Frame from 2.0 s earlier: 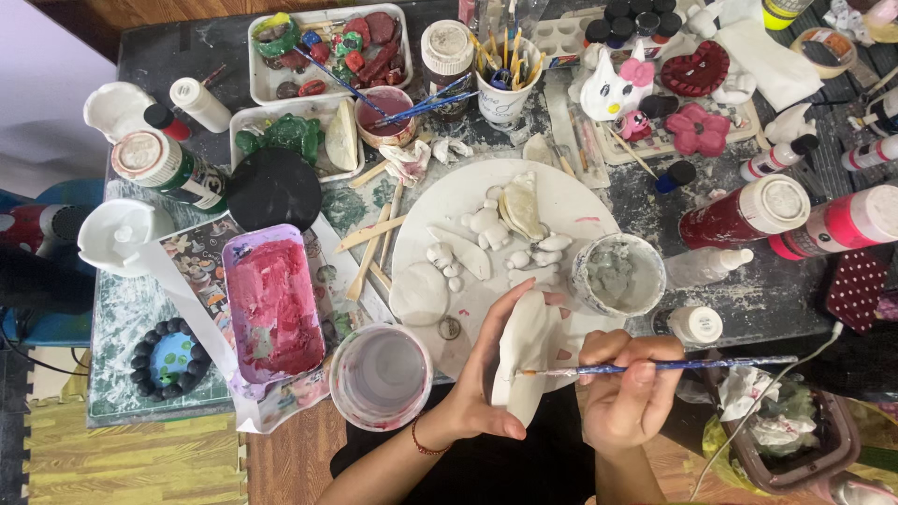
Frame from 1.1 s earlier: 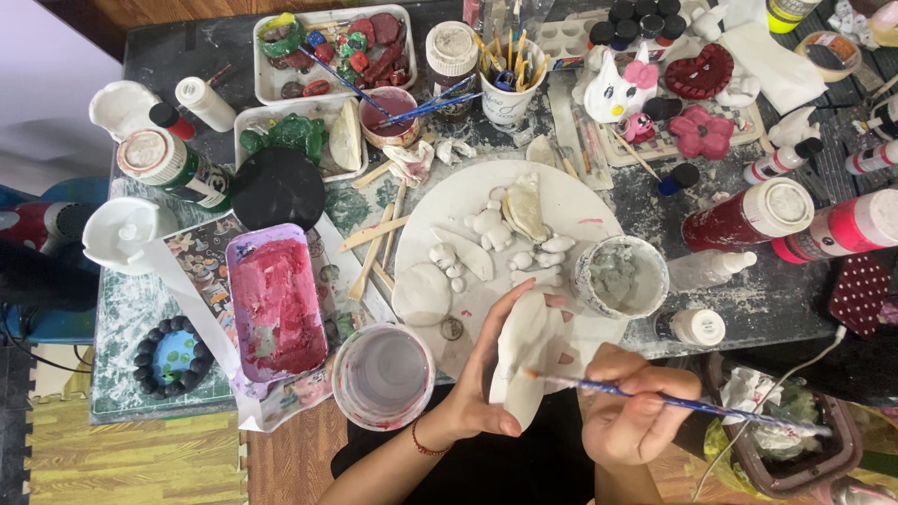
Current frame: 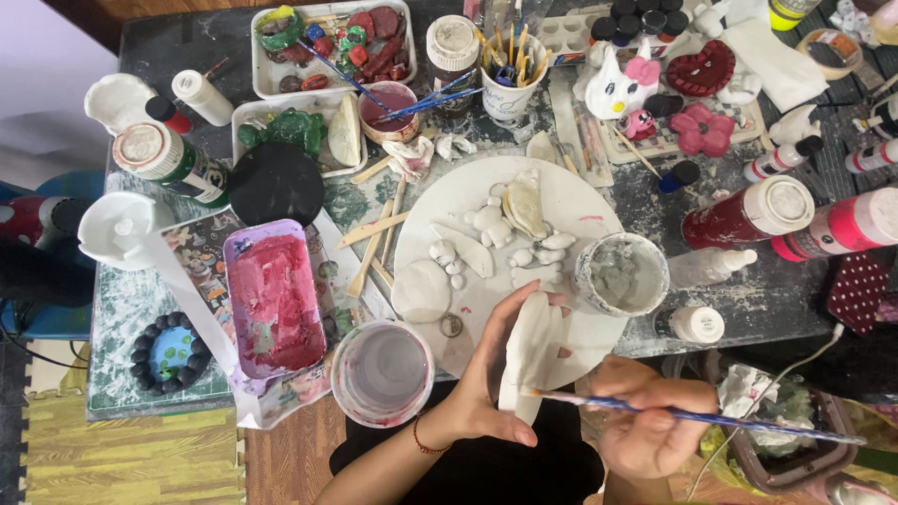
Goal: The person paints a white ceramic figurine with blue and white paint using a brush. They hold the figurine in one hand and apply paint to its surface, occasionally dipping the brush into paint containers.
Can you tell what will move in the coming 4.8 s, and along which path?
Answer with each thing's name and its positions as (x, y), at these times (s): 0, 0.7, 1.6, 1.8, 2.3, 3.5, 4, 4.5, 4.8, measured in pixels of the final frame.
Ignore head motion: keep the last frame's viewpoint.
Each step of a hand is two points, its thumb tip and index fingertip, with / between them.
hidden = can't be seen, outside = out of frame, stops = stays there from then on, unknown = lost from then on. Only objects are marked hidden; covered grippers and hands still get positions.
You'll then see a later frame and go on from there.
blue-handled paintbrush: (688, 415) (708, 382) (714, 407) (712, 433) (693, 457) (713, 423) (696, 382) (696, 387) (724, 429)
left hand: (535, 443)/(533, 281) (566, 433)/(526, 286) (555, 403)/(530, 289) (557, 401)/(529, 286) (551, 404)/(528, 286) (559, 402)/(525, 286) stops
right hand: (663, 416)/(644, 392) (702, 376)/(679, 366) (668, 399)/(655, 377) (650, 429)/(650, 399) (653, 453)/(649, 412) (661, 424)/(647, 391) (677, 382)/(657, 378) (681, 382)/(659, 375) (691, 419)/(672, 400)

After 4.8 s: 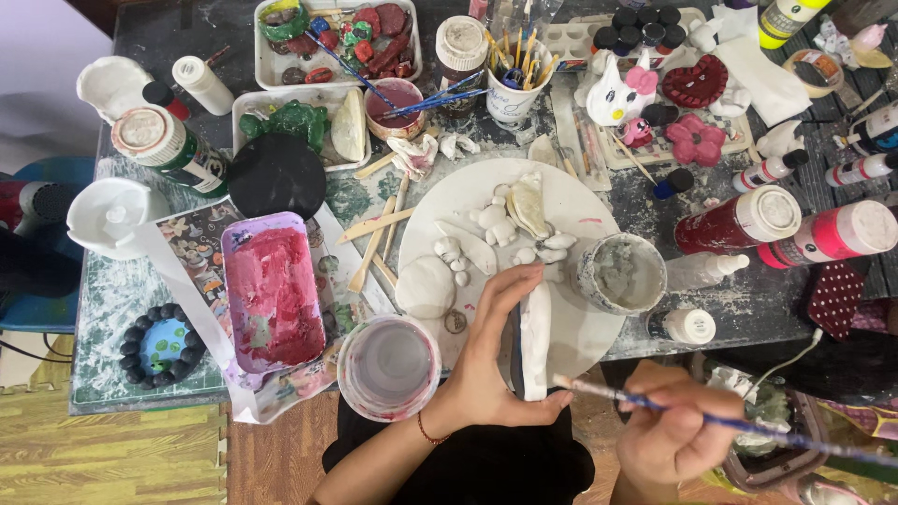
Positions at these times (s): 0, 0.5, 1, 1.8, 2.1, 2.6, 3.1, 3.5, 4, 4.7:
white and blue ceramic figurine: (533, 341) (535, 342) (534, 344) (536, 345) (539, 344) (541, 345) (546, 346) (549, 346) (549, 348) (561, 352)
blue-handled paintbrush: (721, 421) (683, 446) (646, 454) (641, 458) (645, 458) (658, 454) (632, 457) (632, 450) (709, 432) (675, 454)
left hand: (564, 395)/(537, 281) (563, 400)/(537, 284) (557, 401)/(535, 285) (560, 407)/(540, 287) (559, 408)/(540, 288) (562, 407)/(545, 289) (568, 403)/(550, 289) (571, 404)/(552, 292) (576, 403)/(554, 292) (584, 401)/(567, 300)
right hand: (691, 411)/(671, 393) (658, 439)/(655, 407) (630, 446)/(631, 420) (629, 447)/(633, 423) (640, 452)/(643, 426) (676, 472)/(684, 437) (634, 447)/(622, 447) (682, 461)/(661, 444) (681, 409)/(674, 408) (693, 437)/(680, 428)

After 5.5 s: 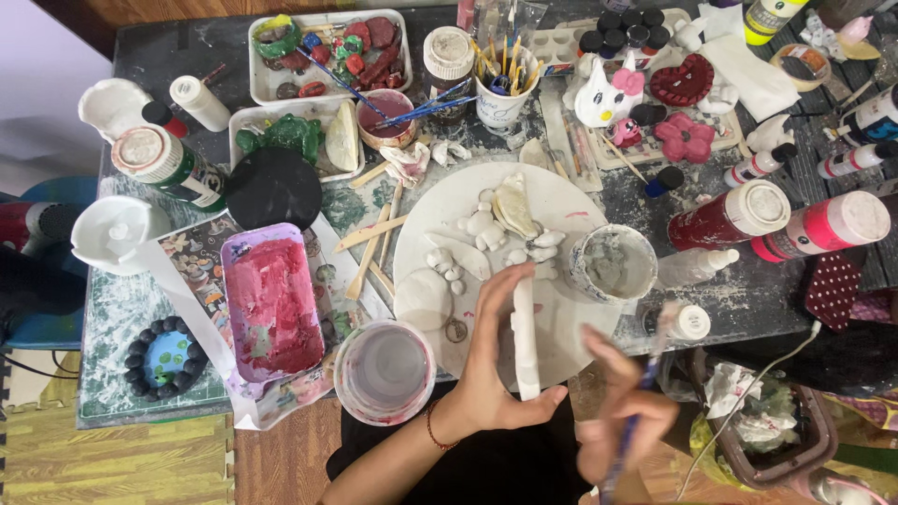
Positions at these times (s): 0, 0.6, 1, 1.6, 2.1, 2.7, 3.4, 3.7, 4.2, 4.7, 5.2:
white and blue ceramic figurine: (525, 338) (546, 340) (559, 341) (549, 354) (553, 353) (555, 351) (555, 348) (557, 344) (556, 340) (541, 335) (536, 327)
blue-handled paintbrush: (636, 407) (631, 428) (668, 408) (717, 405) (739, 429) (680, 447) (657, 439) (725, 418) (743, 395) (745, 335) (698, 279)
left hand: (562, 390)/(515, 275) (560, 424)/(494, 269) (493, 360)/(514, 278) (487, 307)/(540, 301) (494, 311)/(546, 303) (498, 314)/(545, 302) (500, 312)/(544, 300) (499, 310)/(541, 295) (497, 310)/(538, 293) (476, 301)/(528, 279) (474, 293)/(522, 259)
right hand: (586, 419)/(620, 393) (579, 405)/(610, 420) (625, 378)/(654, 398) (778, 426)/(719, 373) (724, 414)/(716, 393) (668, 431)/(663, 413) (651, 437)/(657, 420) (684, 391)/(685, 378) (703, 364)/(700, 348) (706, 307)/(713, 311) (662, 260)/(671, 269)

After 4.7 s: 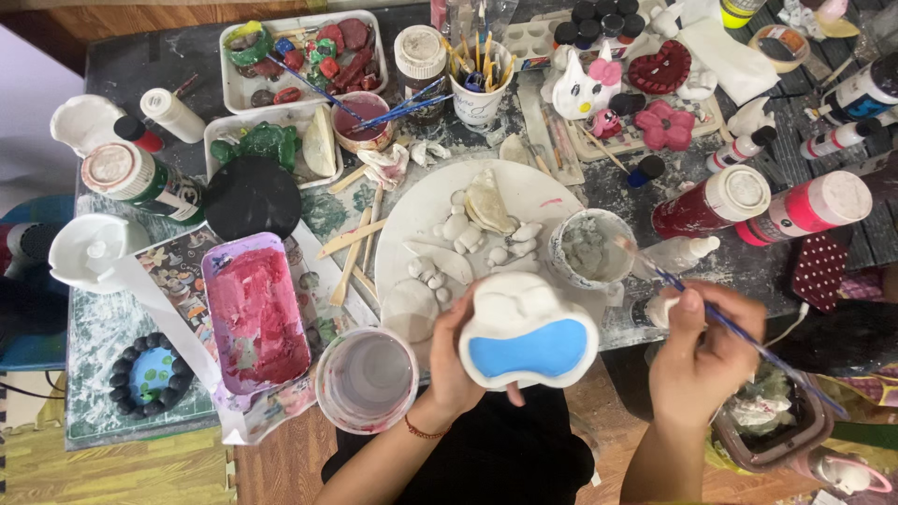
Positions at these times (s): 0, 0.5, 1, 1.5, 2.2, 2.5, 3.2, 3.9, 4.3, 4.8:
white and blue ceramic figurine: (526, 334) (521, 326) (521, 324) (522, 324) (526, 311) (566, 305) (505, 309) (501, 302) (484, 294) (486, 296)
blue-handled paintbrush: (727, 324) (678, 270) (682, 240) (684, 233) (595, 320) (482, 365) (723, 302) (704, 260) (691, 311) (649, 346)
white cup of gray paste: (592, 248) (592, 248) (592, 248) (592, 248) (592, 248) (592, 248) (592, 248) (593, 252) (578, 306) (579, 316)
left hand: (460, 303)/(512, 277) (456, 295)/(505, 258) (455, 293)/(505, 259) (459, 291)/(506, 256) (464, 297)/(505, 271) (505, 316)/(528, 288) (447, 291)/(505, 275) (441, 284)/(488, 251) (423, 284)/(466, 252) (426, 283)/(458, 241)
right hand: (687, 297)/(695, 301) (643, 253)/(652, 261) (647, 233)/(655, 247) (652, 226)/(660, 235) (585, 316)/(598, 310) (443, 377)/(459, 360) (714, 280)/(721, 288) (619, 247)/(631, 251) (608, 303)/(613, 307) (595, 317)/(598, 323)

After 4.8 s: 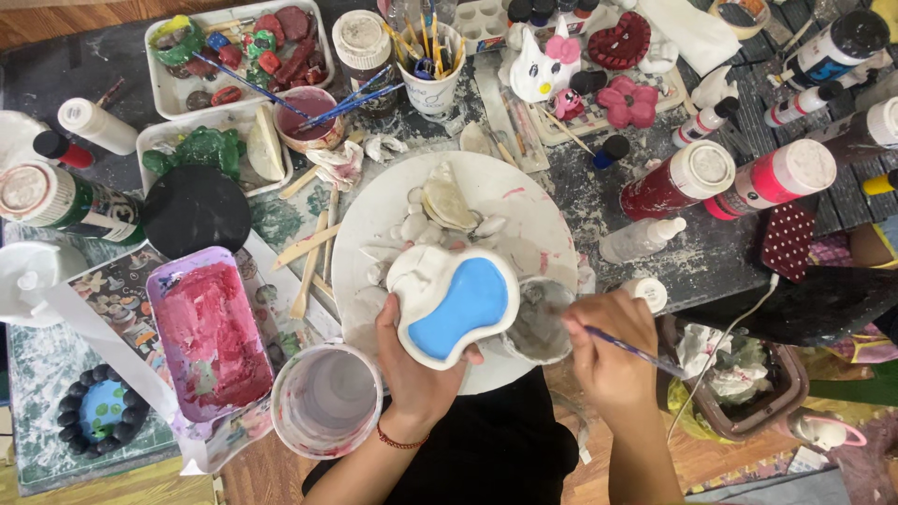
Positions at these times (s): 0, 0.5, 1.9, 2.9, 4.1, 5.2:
white and blue ceramic figurine: (452, 303) (455, 304) (457, 303) (476, 318) (491, 328) (488, 328)
blue-handled paintbrush: (620, 345) (609, 333) (604, 325) (666, 357) (545, 416) (547, 410)
left hand: (387, 294)/(420, 246) (390, 294)/(431, 251) (389, 293)/(445, 256) (395, 302)/(469, 265) (404, 327)/(463, 264) (405, 323)/(460, 258)
right hand: (564, 318)/(568, 323) (557, 314)/(566, 317) (557, 317)/(568, 315) (632, 356)/(635, 352) (520, 410)/(547, 409) (520, 391)/(546, 390)

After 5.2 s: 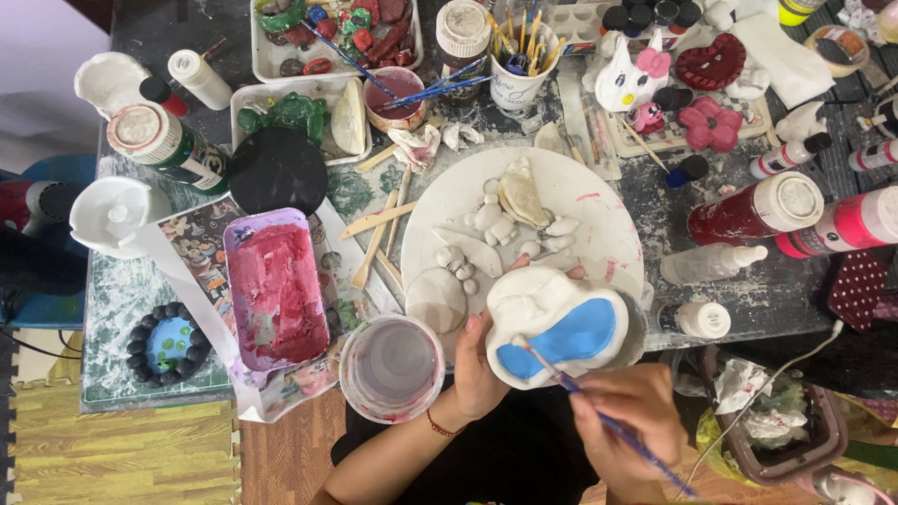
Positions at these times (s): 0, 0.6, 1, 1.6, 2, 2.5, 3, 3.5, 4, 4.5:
white and blue ceramic figurine: (556, 325) (557, 324) (557, 325) (546, 316) (534, 306) (531, 305) (544, 328) stops
blue-handled paintbrush: (603, 417) (612, 421) (623, 419) (583, 431) (482, 427) (503, 413) (606, 419) (584, 416) (576, 412) (597, 414)
left hand: (477, 308)/(531, 253) (479, 308)/(535, 252) (478, 301)/(528, 267) (474, 281)/(530, 249) (468, 280)/(520, 248) (460, 281)/(521, 244) (474, 299)/(529, 255) stops
right hand: (577, 394)/(606, 397) (577, 390)/(611, 398) (585, 388)/(613, 393) (543, 414)/(572, 408) (445, 407)/(446, 390) (478, 406)/(486, 393) (596, 423)/(614, 411) (566, 413)/(588, 411) (565, 408)/(589, 408) (578, 406)/(609, 402)

